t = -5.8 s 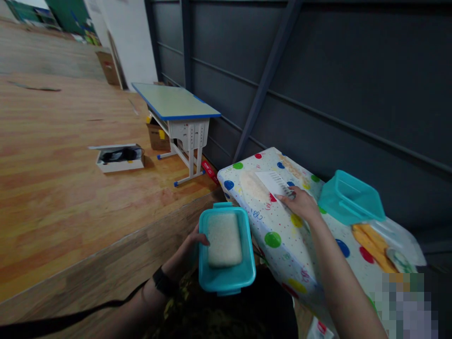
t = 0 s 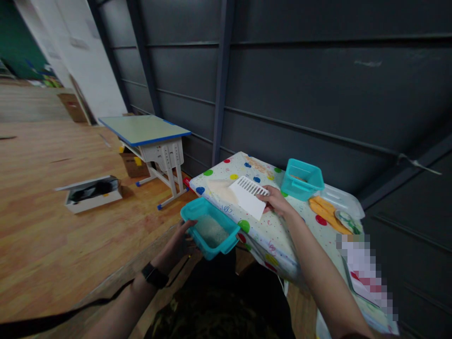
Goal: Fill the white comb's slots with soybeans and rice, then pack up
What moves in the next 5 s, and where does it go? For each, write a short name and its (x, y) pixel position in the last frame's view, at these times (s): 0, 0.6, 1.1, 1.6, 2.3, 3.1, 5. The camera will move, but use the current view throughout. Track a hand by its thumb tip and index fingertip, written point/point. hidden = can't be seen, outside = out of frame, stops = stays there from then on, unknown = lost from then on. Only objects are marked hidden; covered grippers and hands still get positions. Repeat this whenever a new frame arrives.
white slotted comb: (249, 196) (242, 199) (238, 198) (236, 195) (231, 195) (230, 192) (244, 193)
right hand: (256, 197)/(258, 191) (249, 201)/(254, 195) (246, 198)/(252, 193) (244, 193)/(245, 188) (240, 193)/(241, 189) (237, 192)/(239, 186) (251, 190)/(254, 183)

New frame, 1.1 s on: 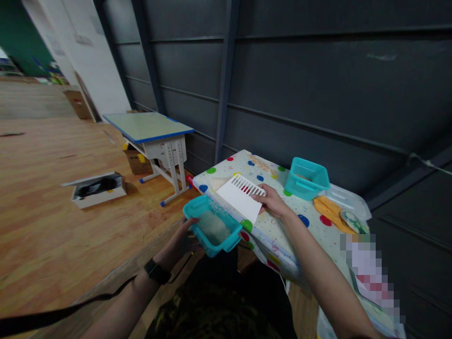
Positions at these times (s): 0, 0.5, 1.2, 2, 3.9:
white slotted comb: (241, 197) (239, 193) (234, 194) (233, 191) (247, 191)
right hand: (249, 196)/(255, 191) (247, 191)/(248, 186) (243, 191)/(244, 187) (240, 190)/(242, 184) (255, 188)/(258, 182)

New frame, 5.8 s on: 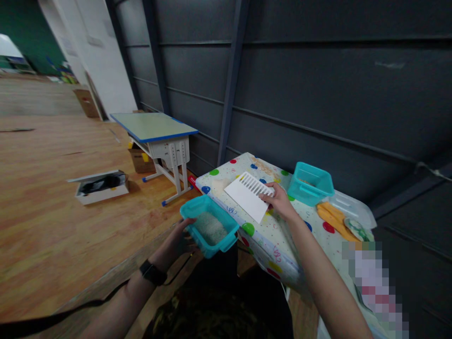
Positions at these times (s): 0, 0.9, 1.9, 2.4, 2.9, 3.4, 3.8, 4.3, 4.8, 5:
teal plastic container with rice: (210, 226) (205, 220) (205, 222) (206, 222) (206, 221) (206, 221) (202, 219) (201, 217) stops
white slotted comb: (249, 196) (255, 181) (248, 191) (246, 198) (245, 198) (243, 198) (245, 184) (236, 199) (236, 197) (246, 181)
left hand: (194, 221)/(194, 221) (192, 216)/(192, 218) (193, 218)/(190, 220) (193, 218)/(190, 220) (193, 217)/(190, 219) (193, 216)/(190, 218) (191, 214)/(187, 216) (189, 213)/(186, 216) stops
right hand: (257, 196)/(264, 188) (260, 179)/(262, 173) (256, 189)/(257, 183) (255, 193)/(255, 187) unknown

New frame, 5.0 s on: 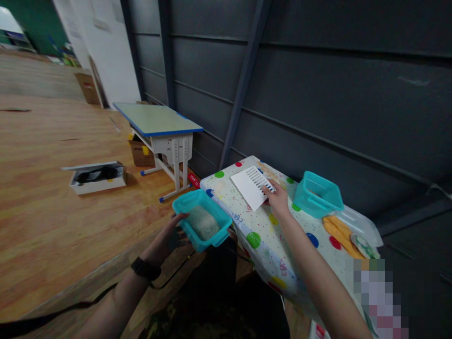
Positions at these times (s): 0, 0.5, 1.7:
white slotted comb: (253, 187) (239, 189) (230, 189)
right hand: (260, 185)/(262, 180) (246, 185)/(247, 180) (239, 184)/(239, 180)

